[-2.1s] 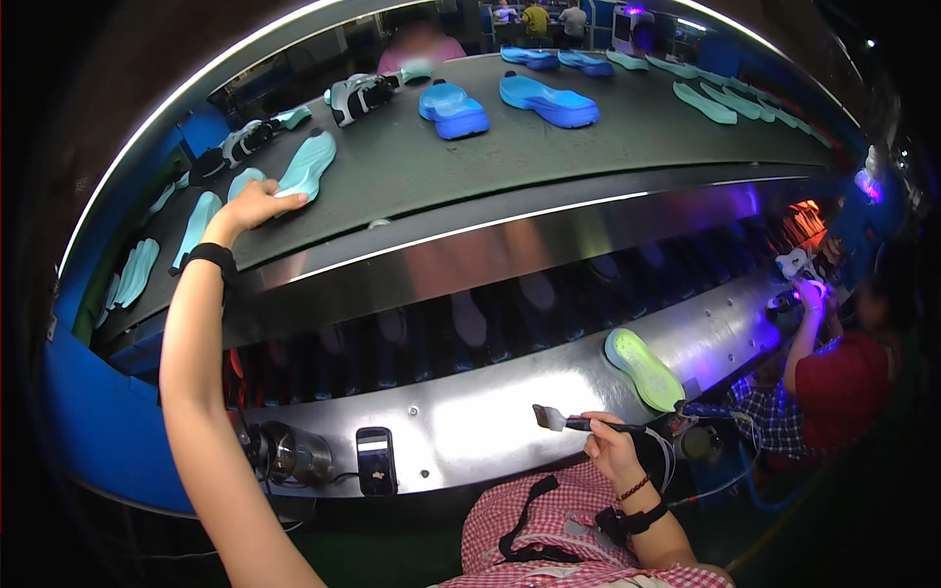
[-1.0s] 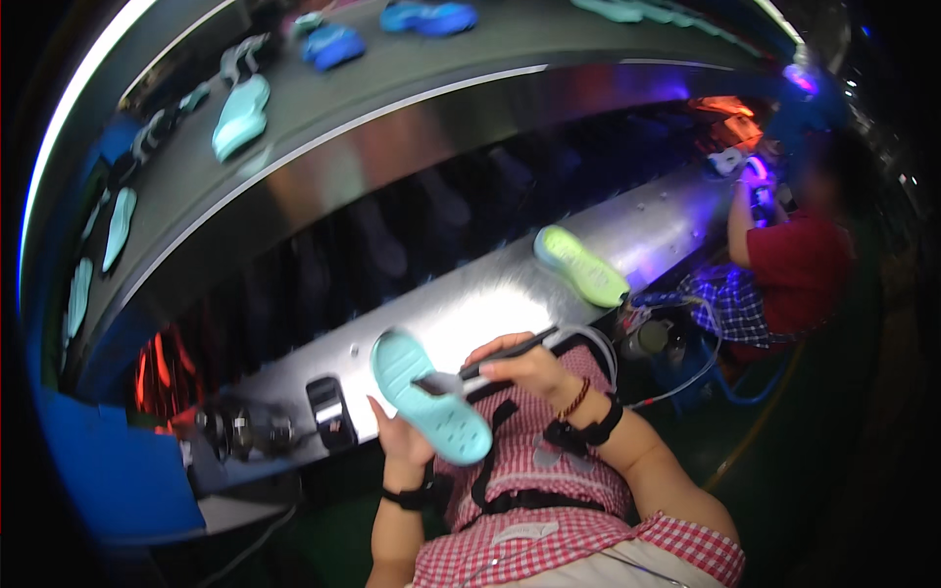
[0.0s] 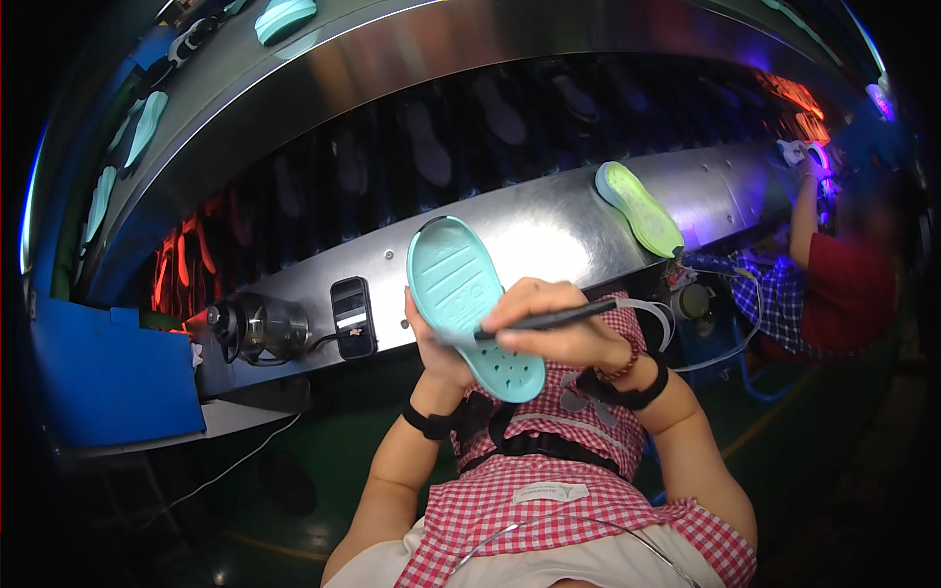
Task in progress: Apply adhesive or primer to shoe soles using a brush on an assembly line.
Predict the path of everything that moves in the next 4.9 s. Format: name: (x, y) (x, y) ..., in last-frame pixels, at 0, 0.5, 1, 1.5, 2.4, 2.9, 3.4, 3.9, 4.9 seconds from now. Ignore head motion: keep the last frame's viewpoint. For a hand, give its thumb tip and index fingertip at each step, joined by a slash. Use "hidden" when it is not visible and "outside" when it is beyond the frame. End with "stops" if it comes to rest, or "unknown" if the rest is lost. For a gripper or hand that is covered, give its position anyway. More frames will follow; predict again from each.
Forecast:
black-handled glue brush with feed tube: (529, 322) (539, 333) (537, 321) (544, 370) (571, 381) (520, 345) (537, 369) (523, 313) (535, 347)
mint green shoe sole: (470, 306) (417, 287) (405, 279) (506, 290) (450, 320) (460, 320) (414, 313) (389, 268) (467, 243)
left hand: (400, 293)/(457, 262) (339, 304)/(394, 245) (323, 303)/(379, 238) (444, 291)/(488, 287) (351, 314)/(410, 319) (387, 297)/(456, 271) (328, 316)/(391, 257) (327, 310)/(385, 253) (390, 269)/(448, 248)
right hand: (504, 343)/(491, 327) (526, 348)/(514, 331) (532, 337)/(516, 321) (539, 394)/(518, 382) (558, 400)/(547, 389) (506, 351)/(500, 336) (519, 378)/(504, 357) (524, 320)/(509, 306) (530, 382)/(511, 364)

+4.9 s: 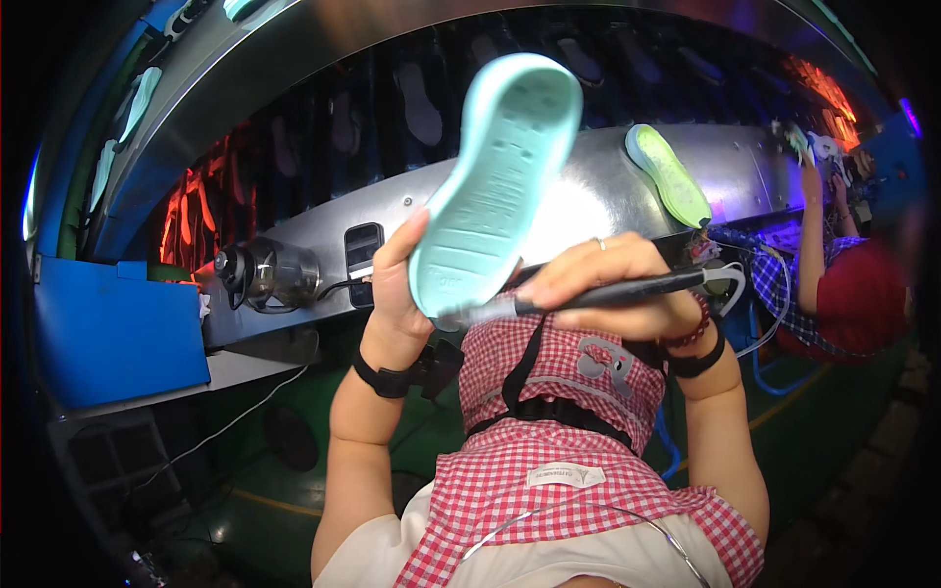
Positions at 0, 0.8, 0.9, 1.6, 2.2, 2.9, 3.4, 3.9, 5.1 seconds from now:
black-handled glue brush with feed tube: (566, 298) (598, 278) (587, 278) (606, 227) (615, 230) (533, 246) (506, 283) (543, 305) (557, 299)
mint green shoe sole: (243, 6) (243, 6) (243, 6) (243, 6) (223, 1) (461, 262) (469, 263) (478, 271) (450, 204)
mint green shoe sole: (494, 188) (502, 262) (504, 258) (241, 114) (157, 74) stops
left hand: (411, 209)/(474, 191) (464, 248)/(494, 247) (462, 245)/(496, 243) (174, 170)/(236, 110) (240, 15)/(221, 20) (390, 256)/(457, 229) (407, 252)/(455, 226) (399, 242)/(476, 207) (408, 257)/(467, 209)
right hand: (557, 337)/(539, 315) (586, 304)/(560, 285) (579, 301)/(553, 278) (622, 229)/(601, 214) (619, 234)/(610, 216) (529, 250)/(519, 237) (496, 296)/(483, 279) (526, 329)/(507, 309) (537, 313)/(523, 294)

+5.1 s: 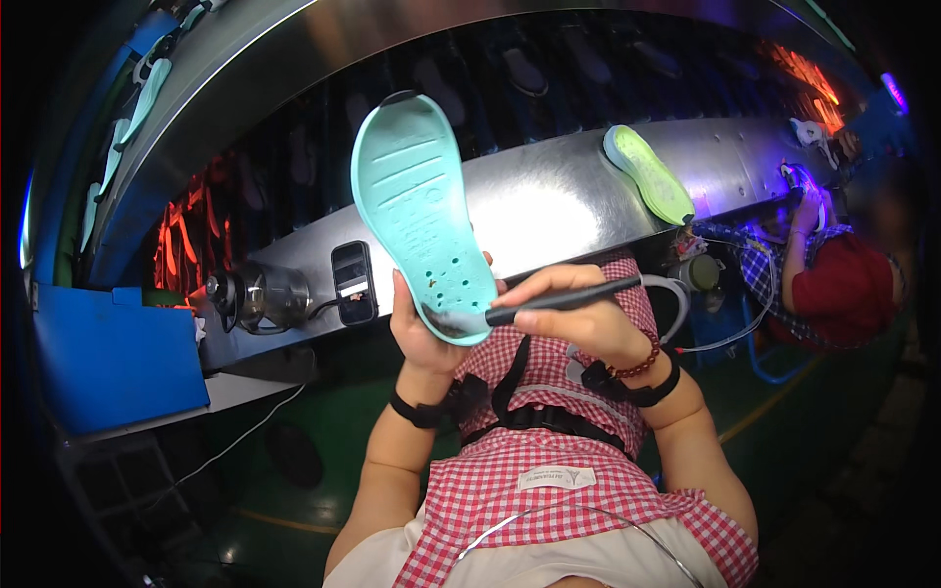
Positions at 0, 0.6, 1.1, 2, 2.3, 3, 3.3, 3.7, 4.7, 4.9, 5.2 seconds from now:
black-handled glue brush with feed tube: (537, 306) (558, 327) (559, 307) (534, 285) (538, 304) (521, 303) (526, 323) (530, 305) (566, 318) (563, 290) (520, 295)
mint green shoe sole: (422, 220) (512, 287) (469, 291) (455, 288) (415, 273) (403, 229) (416, 216) (421, 197) (483, 301) (473, 292) (481, 260)
left hand: (389, 272)/(445, 221) (469, 278)/(498, 278) (395, 290)/(445, 280) (381, 267)/(443, 226) (330, 275)/(387, 218) (340, 290)/(402, 227) (351, 277)/(419, 222) (365, 274)/(392, 199) (447, 279)/(471, 278) (435, 280)/(459, 271) (430, 267)/(471, 256)
right hand: (518, 321)/(504, 303) (554, 352)/(532, 342) (559, 329)/(538, 311) (515, 298)/(507, 277) (523, 324)/(509, 304) (534, 305)/(513, 292) (513, 338)/(497, 318) (516, 332)/(497, 311) (566, 338)/(539, 327) (564, 312)/(542, 295) (514, 311)/(494, 297)

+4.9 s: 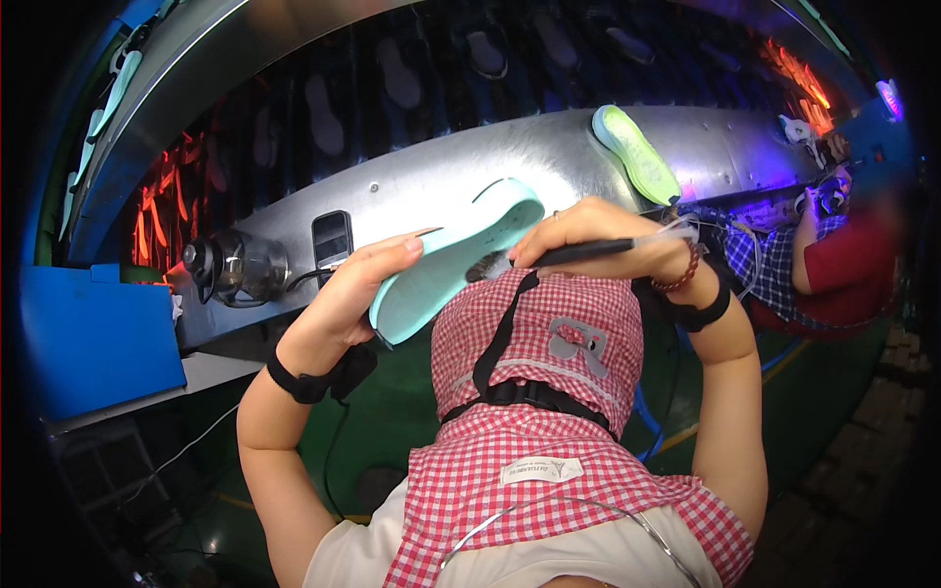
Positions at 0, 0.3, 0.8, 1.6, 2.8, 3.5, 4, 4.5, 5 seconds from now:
black-handled glue brush with feed tube: (550, 256) (506, 260) (532, 206) (563, 203) (596, 207) (617, 182) (507, 182) (539, 197) (548, 278)
mint green shoe sole: (456, 260) (464, 229) (453, 218) (126, 42) (139, 58) stops
blue shoe sole: hidden hidden hidden outside outside (441, 238) (485, 251) (468, 243) (412, 221)
left hand: (417, 242)/(442, 238) (412, 232)/(454, 223) (402, 225)/(447, 216) (85, 115)/(121, 53) outside (401, 228)/(467, 221) (412, 221)/(484, 197) (385, 217)/(464, 189) (332, 225)/(418, 170)
right hand: (551, 278)/(529, 261) (500, 276)/(479, 262) (527, 211)/(515, 198) (589, 198)/(566, 187) (598, 212)/(589, 195) (623, 186)/(616, 169) (494, 196)/(486, 177) (524, 211)/(512, 187) (530, 295)/(513, 274)

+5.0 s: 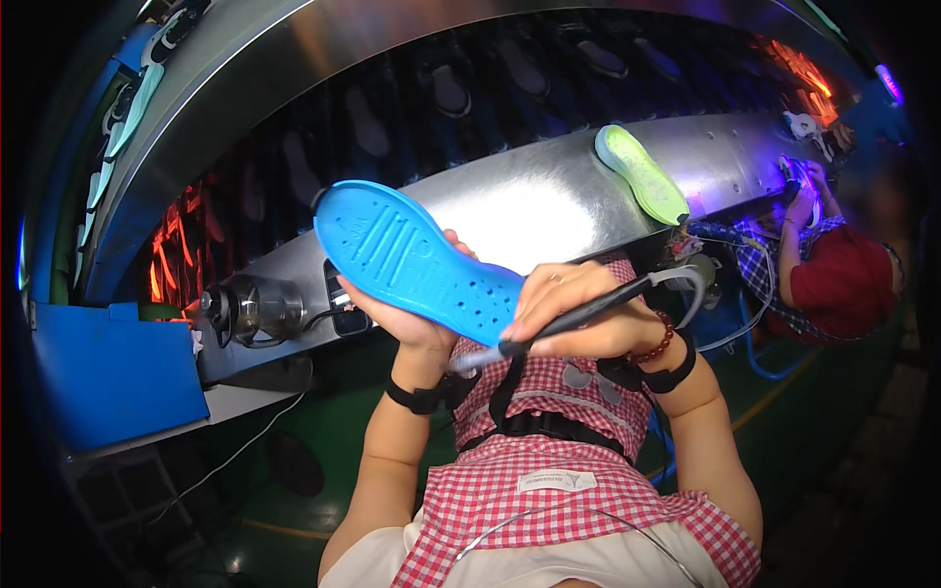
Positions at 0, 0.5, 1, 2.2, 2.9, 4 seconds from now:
black-handled glue brush with feed tube: (551, 326) (549, 320) (549, 320) (597, 343) (557, 330) (535, 306)
blue shoe sole: (419, 265) (382, 260) (450, 201) (464, 297) (440, 291) (385, 240)
left hand: (341, 274)/(421, 215) (291, 290)/(362, 201) (399, 267)/(458, 233) (343, 276)/(419, 269) (354, 274)/(436, 230) (313, 278)/(386, 219)
right hand: (535, 343)/(517, 326) (538, 341)/(522, 325) (542, 338)/(524, 317) (597, 367)/(583, 347) (538, 350)/(524, 331) (547, 306)/(529, 293)

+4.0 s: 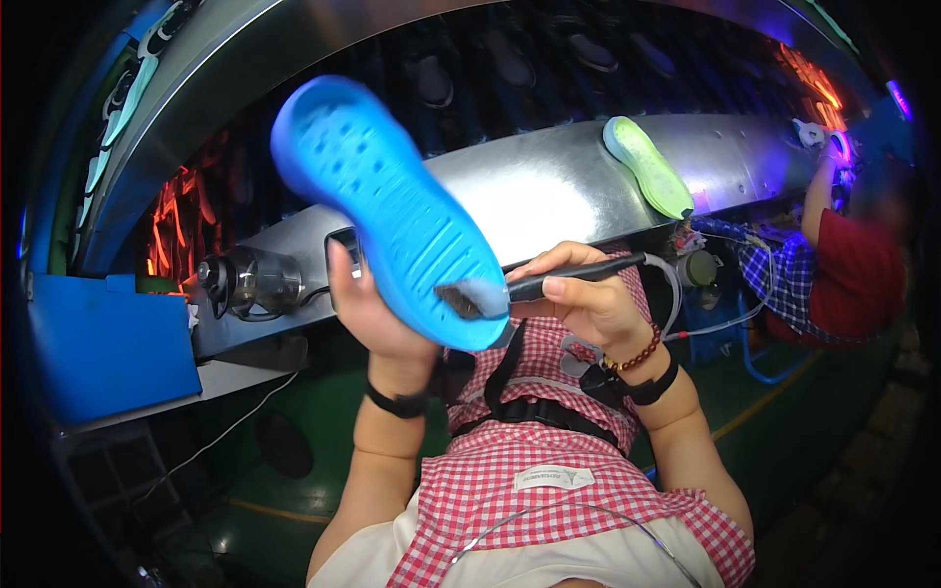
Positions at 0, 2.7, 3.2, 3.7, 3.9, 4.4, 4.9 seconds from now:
black-handled glue brush with feed tube: (538, 285) (533, 282) (545, 236) (509, 237) (516, 247) (517, 286) (512, 273)
blue shoe sole: (390, 213) (492, 233) (477, 235) (486, 254) (491, 263) (461, 242) (457, 237)
left hand: (314, 247)/(391, 192) (436, 249)/(474, 240) (432, 252)/(467, 241) (452, 255)/(481, 244) (460, 264)/(488, 255) (418, 253)/(452, 243) (409, 256)/(450, 242)
right hand: (550, 285)/(532, 272) (523, 287)/(513, 272) (536, 239)/(530, 224) (498, 248)/(501, 215) (509, 259)/(508, 229) (521, 291)/(501, 275) (512, 277)/(494, 260)

